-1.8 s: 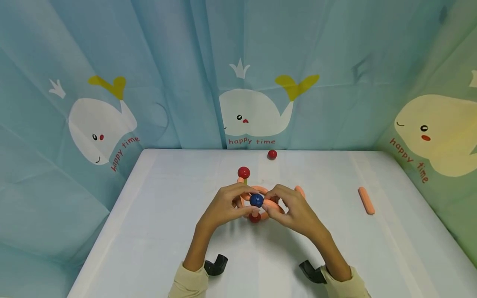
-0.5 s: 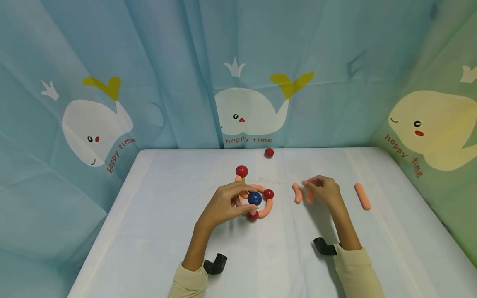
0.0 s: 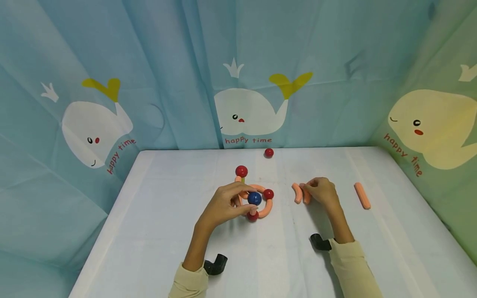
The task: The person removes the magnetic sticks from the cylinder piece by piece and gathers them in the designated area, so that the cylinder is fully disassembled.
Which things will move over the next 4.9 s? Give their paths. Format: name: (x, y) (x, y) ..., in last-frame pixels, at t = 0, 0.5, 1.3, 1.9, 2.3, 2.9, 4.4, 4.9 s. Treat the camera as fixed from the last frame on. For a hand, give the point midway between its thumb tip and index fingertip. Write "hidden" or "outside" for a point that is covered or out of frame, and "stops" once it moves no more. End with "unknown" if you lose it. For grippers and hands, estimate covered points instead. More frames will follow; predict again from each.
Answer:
curved orange magnetic stick: (241, 191) (241, 191) (241, 191) (241, 191) (241, 193) (246, 195) (247, 197) (247, 199)
blue magnetic ball: (254, 198) (254, 198) (254, 199) (253, 199) (256, 199) (265, 198) stops
straight orange magnetic stick: (253, 209) (253, 209) (253, 209) (253, 209) (254, 210) (262, 209) stops
right hand: (314, 188) (317, 190) (292, 186) (279, 196) (278, 195) (280, 181) (272, 200) (273, 199)

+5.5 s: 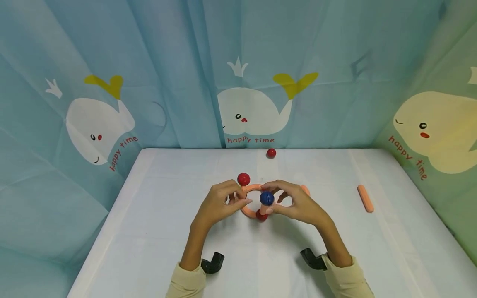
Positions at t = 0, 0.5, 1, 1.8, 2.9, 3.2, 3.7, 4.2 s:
curved orange magnetic stick: (236, 198) (243, 192) (241, 192) (235, 190) (227, 188) (219, 188) (208, 198) (207, 200)
left hand: (255, 202) (250, 195) (250, 194) (247, 189) (241, 184) (233, 180) (221, 188) (220, 192)
right hand: (274, 199) (270, 173) (252, 179) stops

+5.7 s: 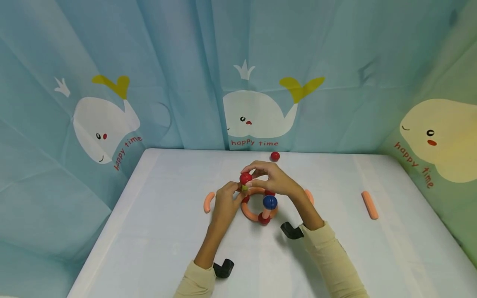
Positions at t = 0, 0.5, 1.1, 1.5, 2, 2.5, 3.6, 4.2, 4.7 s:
red magnetic ball: (246, 179) (249, 173) (285, 152) (287, 156) stops
left hand: (255, 190) (255, 189) (256, 188) (251, 192) (255, 213) (267, 214) (279, 212) stops
right hand: (254, 179) (257, 174) (292, 152) (296, 156) (293, 156) (294, 157) (283, 189) (277, 204) (278, 201)

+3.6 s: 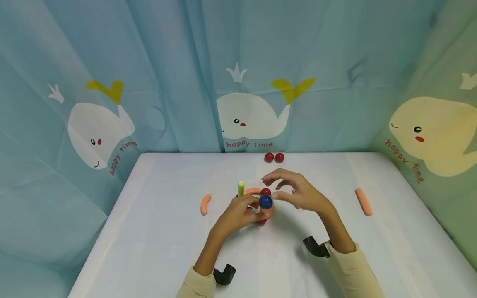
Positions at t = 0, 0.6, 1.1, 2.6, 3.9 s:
blue magnetic ball: (265, 202) (265, 199) (267, 196) (292, 155) (291, 162)
right hand: (278, 187) (272, 203) (273, 200) (301, 156) (306, 154)

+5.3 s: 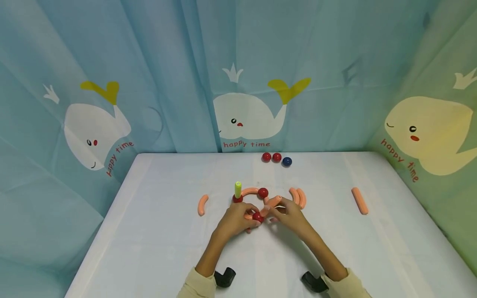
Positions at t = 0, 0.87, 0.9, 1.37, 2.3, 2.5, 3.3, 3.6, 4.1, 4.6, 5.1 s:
straight orange magnetic stick: (271, 204) (274, 203) (274, 203) (274, 202) (370, 196) (369, 199) stops
left hand: (269, 219) (269, 219) (269, 219) (269, 219) (269, 219) (268, 219) (268, 219) (269, 219) (254, 217) (247, 198) (247, 198)
right hand: (275, 208) (276, 209) (276, 209) (279, 208) (381, 197) (382, 200) (381, 200) (384, 196) (330, 168) (248, 188) (247, 194)

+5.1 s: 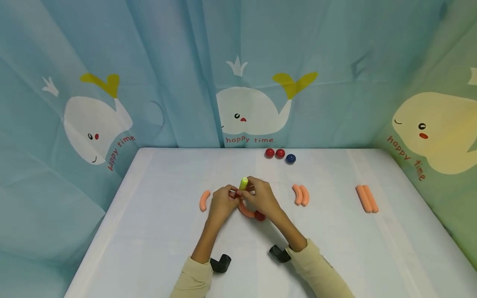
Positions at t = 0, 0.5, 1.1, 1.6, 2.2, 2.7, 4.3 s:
straight lime-green magnetic stick: (244, 185) (249, 183) (252, 181) (257, 177) (324, 171) (372, 186) (376, 198)
right hand: (249, 190) (253, 189) (256, 187) (264, 183) (333, 174) (382, 188) (380, 188)

